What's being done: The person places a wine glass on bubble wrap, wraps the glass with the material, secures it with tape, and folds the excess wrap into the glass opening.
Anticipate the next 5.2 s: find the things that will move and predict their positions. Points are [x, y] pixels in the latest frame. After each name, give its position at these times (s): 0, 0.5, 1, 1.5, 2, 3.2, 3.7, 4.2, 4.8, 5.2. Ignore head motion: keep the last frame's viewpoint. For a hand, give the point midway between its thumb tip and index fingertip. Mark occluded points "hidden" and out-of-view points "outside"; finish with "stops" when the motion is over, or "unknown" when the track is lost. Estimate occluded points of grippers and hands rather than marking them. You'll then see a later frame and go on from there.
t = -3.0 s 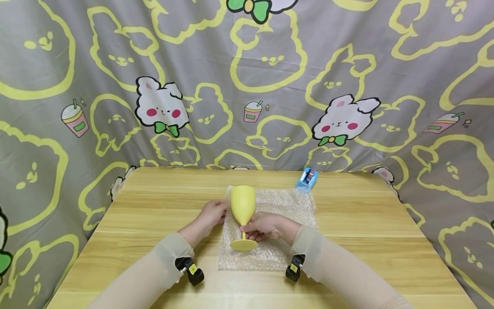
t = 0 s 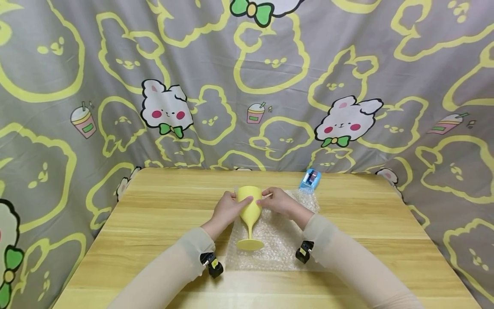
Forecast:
left hand: [244, 199] [244, 197] [237, 201] [240, 199] [244, 198] [247, 198] [251, 198] [252, 198] stops

